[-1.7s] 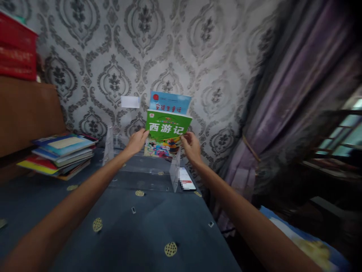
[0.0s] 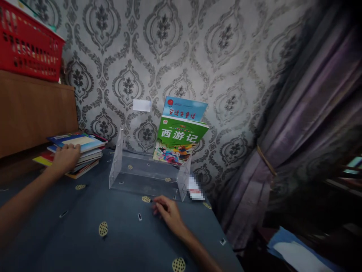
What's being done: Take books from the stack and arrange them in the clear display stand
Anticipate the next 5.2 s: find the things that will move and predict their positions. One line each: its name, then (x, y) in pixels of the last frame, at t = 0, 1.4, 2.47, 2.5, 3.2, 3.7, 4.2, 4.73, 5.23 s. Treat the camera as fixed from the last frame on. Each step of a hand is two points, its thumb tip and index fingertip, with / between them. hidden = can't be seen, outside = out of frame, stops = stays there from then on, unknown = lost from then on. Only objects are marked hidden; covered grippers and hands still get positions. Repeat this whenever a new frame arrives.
blue book with cartoon fish: (78, 141) (81, 143) (81, 143) (81, 143) (81, 143) (81, 143) (81, 143) (76, 144) (71, 157)
left hand: (77, 152)/(80, 150) (157, 144)/(155, 143) (158, 138)/(155, 140) (158, 138)/(155, 140) (159, 136)/(156, 142) (159, 137)/(156, 142) (117, 157)/(120, 153) (81, 150)/(78, 150) (61, 172)/(70, 165)
right hand: (154, 202)/(151, 202) (190, 145)/(189, 145) (189, 148)/(192, 145) (190, 147)/(192, 145) (193, 142)/(190, 145) (194, 145)/(190, 145) (191, 173)/(188, 170) (171, 204)/(168, 203) (154, 212)/(150, 213)

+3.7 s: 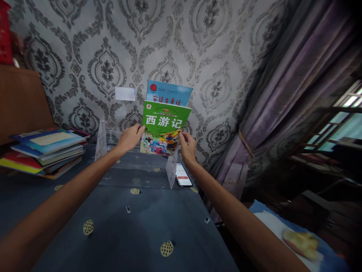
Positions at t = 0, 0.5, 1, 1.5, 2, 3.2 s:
blue book with cartoon fish: (51, 139) (51, 139) (46, 141) (38, 157) (36, 234) (125, 239)
left hand: (143, 127)/(141, 133) (98, 152)/(102, 147) (54, 148)/(51, 149) (28, 176)/(41, 166) outside/(55, 255) (114, 169)/(118, 175)
right hand: (179, 133)/(177, 134) (177, 162)/(175, 159) (159, 193)/(156, 193) (141, 204)/(137, 205) (137, 217)/(131, 217) (149, 222)/(145, 223)

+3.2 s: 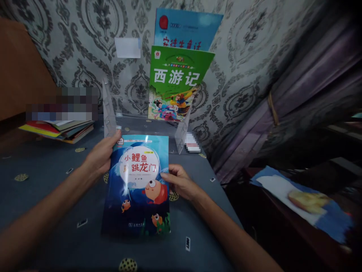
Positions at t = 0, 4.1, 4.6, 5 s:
blue book with cartoon fish: (139, 184) (138, 179) (138, 179) (138, 192)
piece of yellow fruit: (308, 202) hidden (310, 198) (300, 196)

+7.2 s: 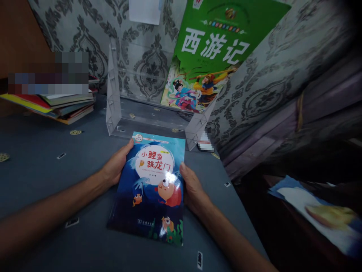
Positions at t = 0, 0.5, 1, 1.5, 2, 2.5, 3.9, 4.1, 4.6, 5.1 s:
blue book with cartoon fish: (151, 184) (150, 186) (155, 174) (148, 175) (121, 183) (117, 182) (121, 186) (120, 186) (120, 183) (122, 178)
left hand: (137, 141)/(148, 143) (135, 138)/(146, 146) (159, 172)/(152, 148) (167, 200)/(158, 157) (122, 222)/(149, 185) (97, 228)/(132, 209) (117, 195)/(118, 169) (117, 194)/(118, 170) (115, 190)/(114, 167) (113, 188)/(111, 166)
right hand: (179, 161)/(163, 160) (168, 166)/(156, 167) (180, 155)/(158, 155) (193, 165)/(151, 162) (168, 171)/(152, 174) (161, 172)/(160, 172) (129, 185)/(139, 160) (134, 196)/(142, 166) unknown

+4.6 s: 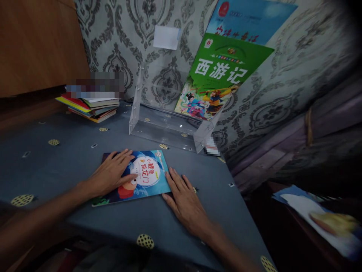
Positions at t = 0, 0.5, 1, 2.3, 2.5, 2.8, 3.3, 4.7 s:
blue book with cartoon fish: (134, 177) (135, 176) (134, 176) (154, 183) (150, 191) (151, 192) (151, 193) (147, 189)
left hand: (136, 175)/(134, 158) (135, 173)/(133, 158) (135, 174)/(131, 156) (134, 196)/(133, 194) (123, 198)/(127, 202) (135, 204)/(140, 189) (144, 183)/(155, 172) (142, 148)/(134, 151)

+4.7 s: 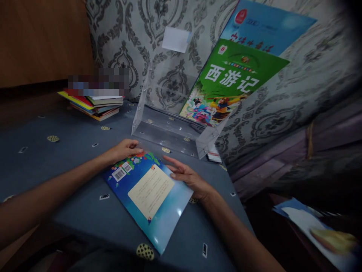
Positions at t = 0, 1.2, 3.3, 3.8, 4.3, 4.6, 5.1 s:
blue book with cartoon fish: (148, 195) (146, 189) (141, 188) (140, 191) (142, 190) (143, 190) (146, 193)
left hand: (145, 151)/(136, 153) (139, 150)/(134, 152) (163, 223)/(179, 217) unknown
right hand: (169, 176)/(162, 157) (175, 199)/(176, 178) (163, 174)/(156, 164) (163, 175)/(156, 165) (168, 176)/(162, 168) (178, 187)/(173, 176) (132, 190)/(118, 185)

